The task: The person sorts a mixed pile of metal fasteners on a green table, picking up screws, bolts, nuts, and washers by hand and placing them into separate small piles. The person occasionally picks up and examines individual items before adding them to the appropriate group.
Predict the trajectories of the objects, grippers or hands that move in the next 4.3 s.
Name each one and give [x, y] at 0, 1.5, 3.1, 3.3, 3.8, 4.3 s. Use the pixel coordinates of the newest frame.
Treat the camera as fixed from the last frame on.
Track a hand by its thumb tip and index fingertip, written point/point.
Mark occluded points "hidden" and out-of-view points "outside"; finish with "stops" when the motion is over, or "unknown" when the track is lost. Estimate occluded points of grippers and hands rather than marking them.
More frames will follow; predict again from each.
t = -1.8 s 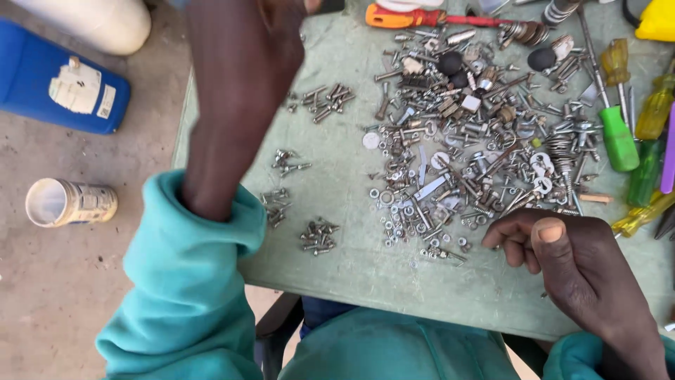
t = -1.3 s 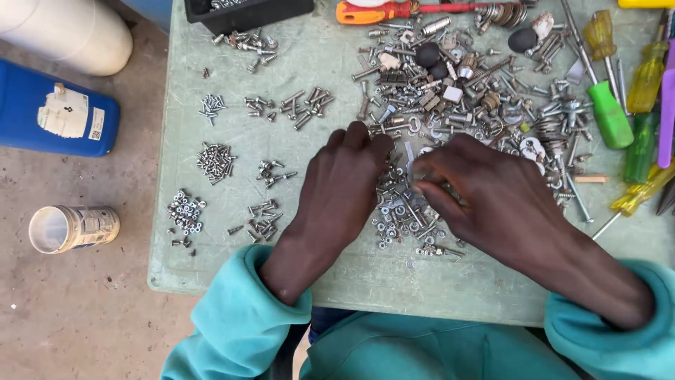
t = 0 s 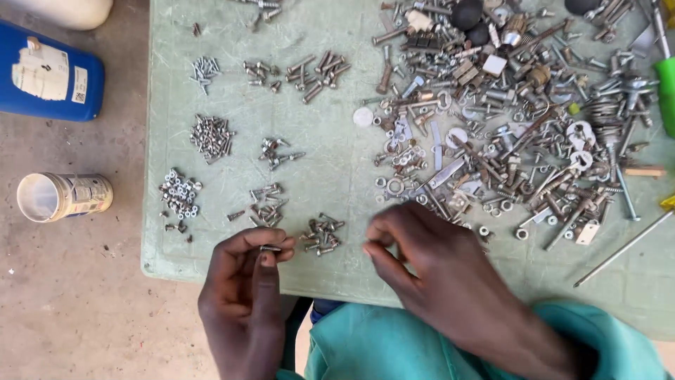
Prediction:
small dark screw: [270, 249] [322, 272] hidden hidden hidden hidden
left hand: [267, 252]/[277, 237] [294, 278]/[317, 267] [222, 232]/[213, 214] [277, 212]/[279, 195] [364, 171]/[371, 166] [415, 172]/[418, 168]
right hand: [371, 251]/[378, 246] [341, 276]/[338, 266] [580, 142]/[559, 154] [534, 139]/[529, 129] [425, 148]/[421, 143] [433, 162]/[429, 173]

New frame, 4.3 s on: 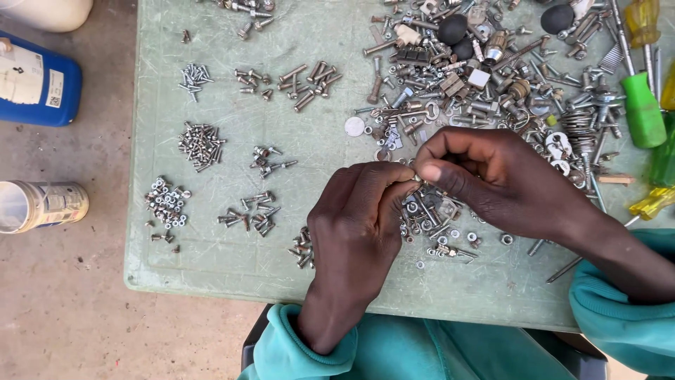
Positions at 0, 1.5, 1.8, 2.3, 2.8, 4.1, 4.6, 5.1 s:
left hand: [408, 179]/[410, 175] [282, 229]/[287, 225] [389, 225]/[388, 201] [409, 230]/[400, 197] [304, 218]/[310, 209] [328, 257]/[302, 225] [418, 256]/[395, 210] [378, 220]/[348, 169]
right hand: [423, 170]/[419, 180] [457, 204]/[442, 183] [482, 188]/[469, 174] [455, 201]/[429, 176] [404, 181]/[400, 166] [448, 212]/[437, 192] [465, 195]/[463, 187] [420, 230]/[394, 191]

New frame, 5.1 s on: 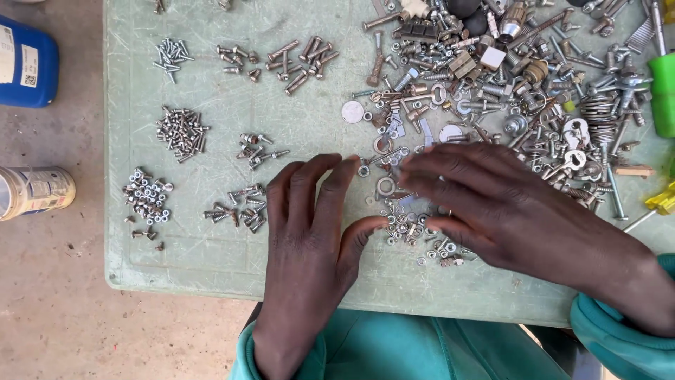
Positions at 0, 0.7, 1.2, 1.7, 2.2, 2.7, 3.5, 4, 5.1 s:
short thick bolt: hidden hidden hidden [357, 93] [341, 77] [340, 118] hidden hidden hidden
left hand: [387, 220]/[353, 162] [368, 170]/[357, 108] [380, 134]/[378, 120] [335, 115]/[369, 76] [340, 92]/[343, 70] [349, 131]/[346, 121] [328, 120]/[334, 89] [367, 109]/[411, 77] [397, 107]/[406, 92]
right hand: [432, 229]/[405, 186] [476, 140]/[450, 125] [493, 128]/[469, 116] [484, 134]/[459, 120] [490, 137]/[470, 119] [485, 148]/[461, 135] [489, 146]/[472, 132] [653, 62]/[627, 41] [619, 65]/[583, 57]

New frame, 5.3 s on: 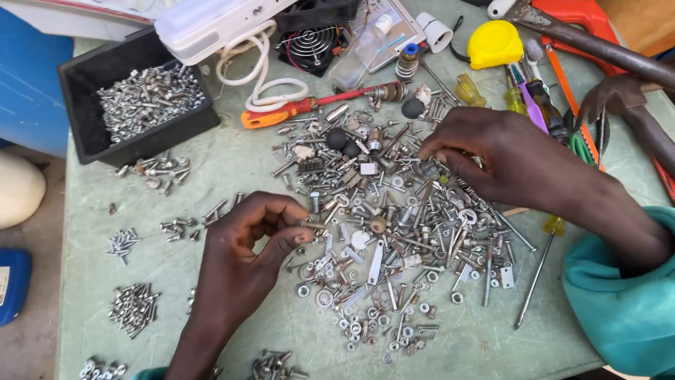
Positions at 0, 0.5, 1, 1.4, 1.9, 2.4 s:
long brownish bolt: [312, 225] [314, 226] [306, 219] [315, 224] [318, 224] [327, 225]
left hand: [306, 229]/[301, 218] [306, 228]/[301, 216] [302, 222]/[294, 210] [309, 233]/[306, 220] [313, 232]/[308, 220] [326, 241]/[311, 232]
right hand: [440, 158]/[417, 158] [447, 171]/[399, 184] [442, 181]/[396, 193] [363, 199]/[341, 187] [367, 202]/[359, 191] [349, 223]/[333, 208]

